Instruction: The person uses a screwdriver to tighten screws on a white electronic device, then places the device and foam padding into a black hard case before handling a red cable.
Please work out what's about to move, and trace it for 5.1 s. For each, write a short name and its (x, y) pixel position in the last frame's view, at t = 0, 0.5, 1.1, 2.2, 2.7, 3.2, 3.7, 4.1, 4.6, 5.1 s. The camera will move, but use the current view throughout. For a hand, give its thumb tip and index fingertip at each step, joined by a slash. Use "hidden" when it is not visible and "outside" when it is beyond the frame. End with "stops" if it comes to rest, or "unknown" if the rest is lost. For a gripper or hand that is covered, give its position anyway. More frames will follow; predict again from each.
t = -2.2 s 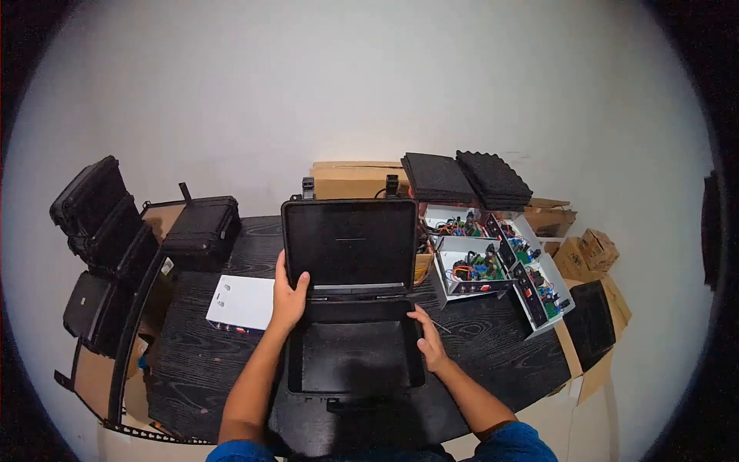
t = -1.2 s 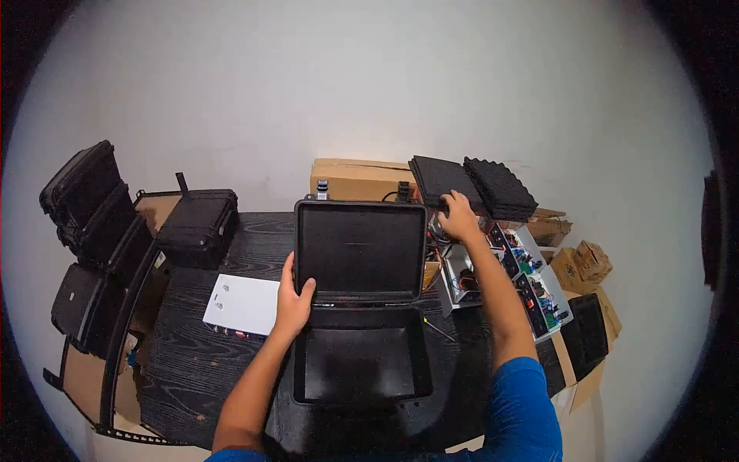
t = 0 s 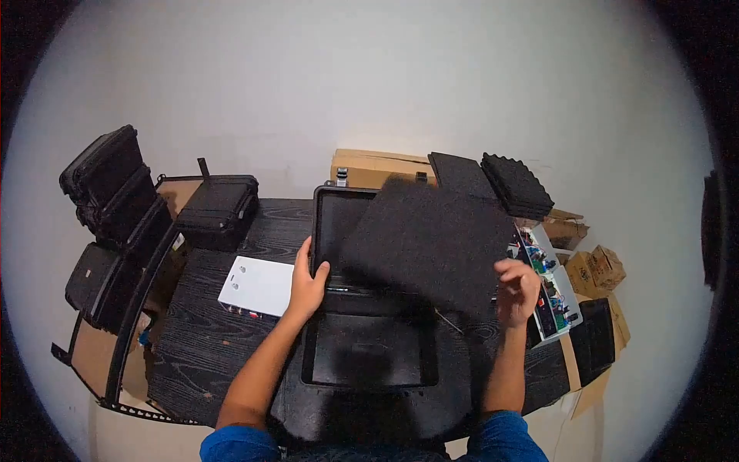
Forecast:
flat black foam sheet: (427, 244) (373, 336) (369, 344) stops
egg-crate foam sheet: (517, 181) (517, 181) (517, 181) (516, 176) (529, 152) (385, 265) (381, 247) (378, 245) stops
left hand: (326, 263)/(309, 237) (329, 269)/(319, 242) (343, 281)/(343, 267) (365, 324)/(362, 318) (367, 325)/(362, 318) (322, 310)/(302, 247) (331, 282)/(317, 251) (349, 294)/(348, 290) (359, 303)/(354, 296) (358, 303)/(355, 293)
right hand: (525, 280)/(502, 275) (428, 341)/(430, 329) (401, 356)/(400, 342) (518, 191)/(522, 190) (560, 188)/(561, 182) (455, 291)/(458, 278) (431, 304)/(428, 291) (426, 304)/(422, 289) (401, 309)/(407, 298) (398, 304)/(403, 287)

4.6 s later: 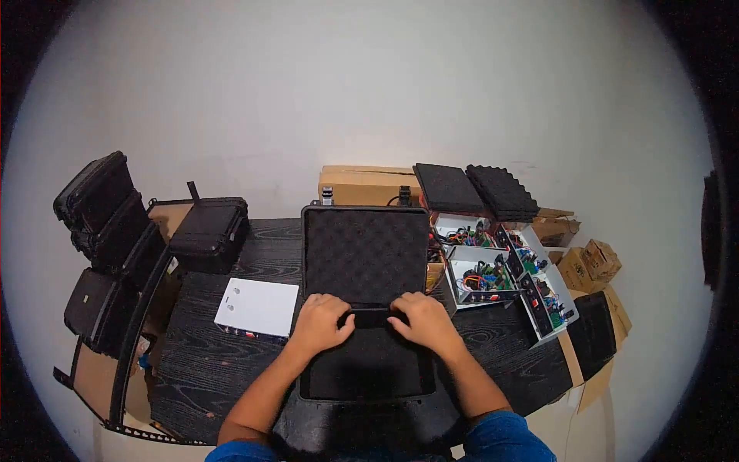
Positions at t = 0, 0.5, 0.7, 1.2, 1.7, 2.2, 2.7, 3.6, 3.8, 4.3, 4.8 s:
black foam frame: (593, 329) (593, 329) (593, 329) (593, 329) (593, 329) (593, 329) (593, 329) (610, 306) (616, 278) (382, 324) (368, 349)
left hand: (351, 317)/(346, 311) (351, 318)/(347, 308) (351, 319)/(347, 308) (351, 320)/(348, 307) (351, 321)/(348, 309) (352, 319)/(347, 308) (352, 321)/(350, 309) (352, 320)/(351, 309) (352, 320)/(350, 308) (292, 279)/(316, 276) (330, 324)/(319, 292)
right hand: (393, 321)/(398, 310) (390, 316)/(394, 299) (394, 308)/(398, 290) (399, 270)/(411, 230) (385, 280)/(384, 246) (400, 306)/(402, 292) (558, 311)/(565, 300) (615, 318)/(619, 318) (606, 298)/(613, 292) (441, 370)/(438, 356) (419, 393)/(417, 375)

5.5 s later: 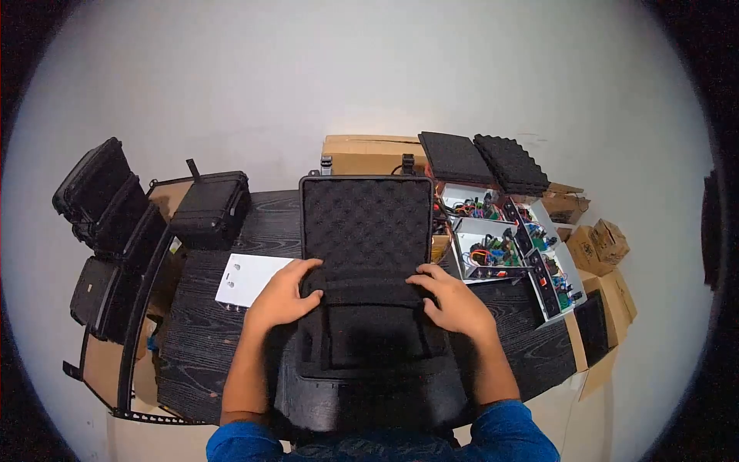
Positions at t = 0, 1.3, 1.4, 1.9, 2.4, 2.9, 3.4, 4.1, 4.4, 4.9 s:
white electronic device: (253, 281) (253, 281) (253, 281) (253, 281) (253, 281) (256, 286) (248, 282) (356, 304) (385, 328) (376, 331)
left hand: (318, 294)/(318, 262) (321, 372)/(343, 295) (326, 375)/(346, 298) (341, 368)/(345, 299) (300, 315)/(290, 308) (363, 411)/(364, 392) (369, 409)/(366, 390) (396, 413)/(417, 373) (397, 415)/(419, 374) (399, 416)/(423, 375)
right hand: (427, 302)/(413, 278) (410, 371)/(392, 304) (409, 375)/(387, 310) (409, 368)/(394, 307) (285, 306)/(264, 275) (267, 324)/(253, 266) (256, 313)/(230, 267) (389, 351)/(361, 280) (412, 360)/(384, 304) (392, 360)/(366, 310)

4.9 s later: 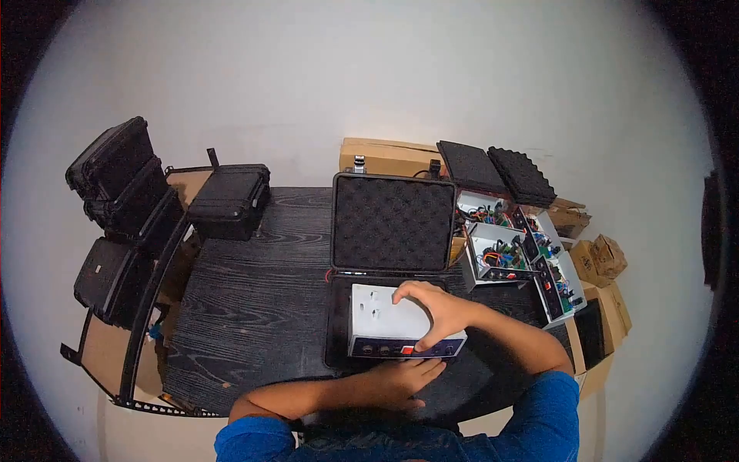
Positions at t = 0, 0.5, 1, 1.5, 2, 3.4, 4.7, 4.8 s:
red and black cable with clips: hidden hidden hidden hidden hidden (454, 226) (460, 231) (439, 248)
left hand: (419, 405)/(443, 364) (420, 409)/(449, 374) (424, 413)/(450, 378) (427, 414)/(452, 379) (418, 398)/(437, 368) (343, 317)/(339, 275) (398, 306)/(397, 291) (404, 307)/(405, 289)
right hand: (418, 348)/(396, 300) (415, 352)/(395, 305) (416, 348)/(395, 303) (409, 356)/(393, 313) (412, 343)/(401, 310) (417, 305)/(418, 299) (476, 241)/(472, 241) (439, 282)/(438, 277)

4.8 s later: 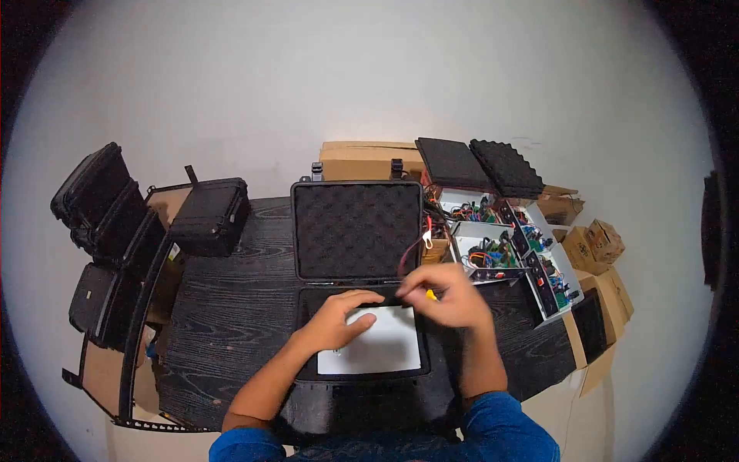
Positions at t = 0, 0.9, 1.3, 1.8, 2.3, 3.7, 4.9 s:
red and black cable with clips: (406, 259) (421, 292) (448, 292) (371, 300) (343, 302) (363, 297) (351, 298)
left hand: (377, 320)/(379, 300) (383, 340)/(388, 338) (379, 354)/(378, 356) (313, 315)/(343, 332) (290, 273)/(311, 246) (358, 301)/(372, 307) (316, 293)/(327, 327)
right hand: (409, 295)/(409, 289) (436, 241)/(437, 219) (482, 229)/(481, 218) (407, 302)/(399, 289) (366, 305)/(361, 293) (376, 293)/(375, 296) (380, 300)/(382, 308)

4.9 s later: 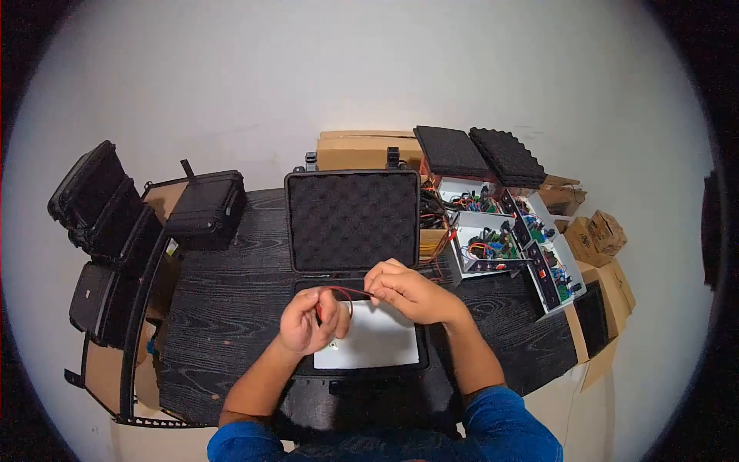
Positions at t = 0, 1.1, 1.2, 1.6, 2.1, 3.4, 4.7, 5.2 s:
red and black cable with clips: (345, 292) (384, 284) (383, 281) (392, 288) (342, 290) (358, 304) (339, 294) (334, 276)
left hand: (308, 287)/(321, 322) (310, 290)/(324, 322) (310, 290)/(324, 323) (322, 298)/(339, 329) (315, 290)/(345, 310) (359, 318)/(365, 322) (309, 289)/(322, 324) (274, 276)/(281, 307)
right hand: (376, 294)/(378, 302) (458, 219)/(464, 204) (467, 215)/(471, 198) (445, 239)/(444, 239) (360, 293)/(347, 282) (374, 303)/(371, 295) (376, 293)/(378, 303) (444, 273)/(439, 289)

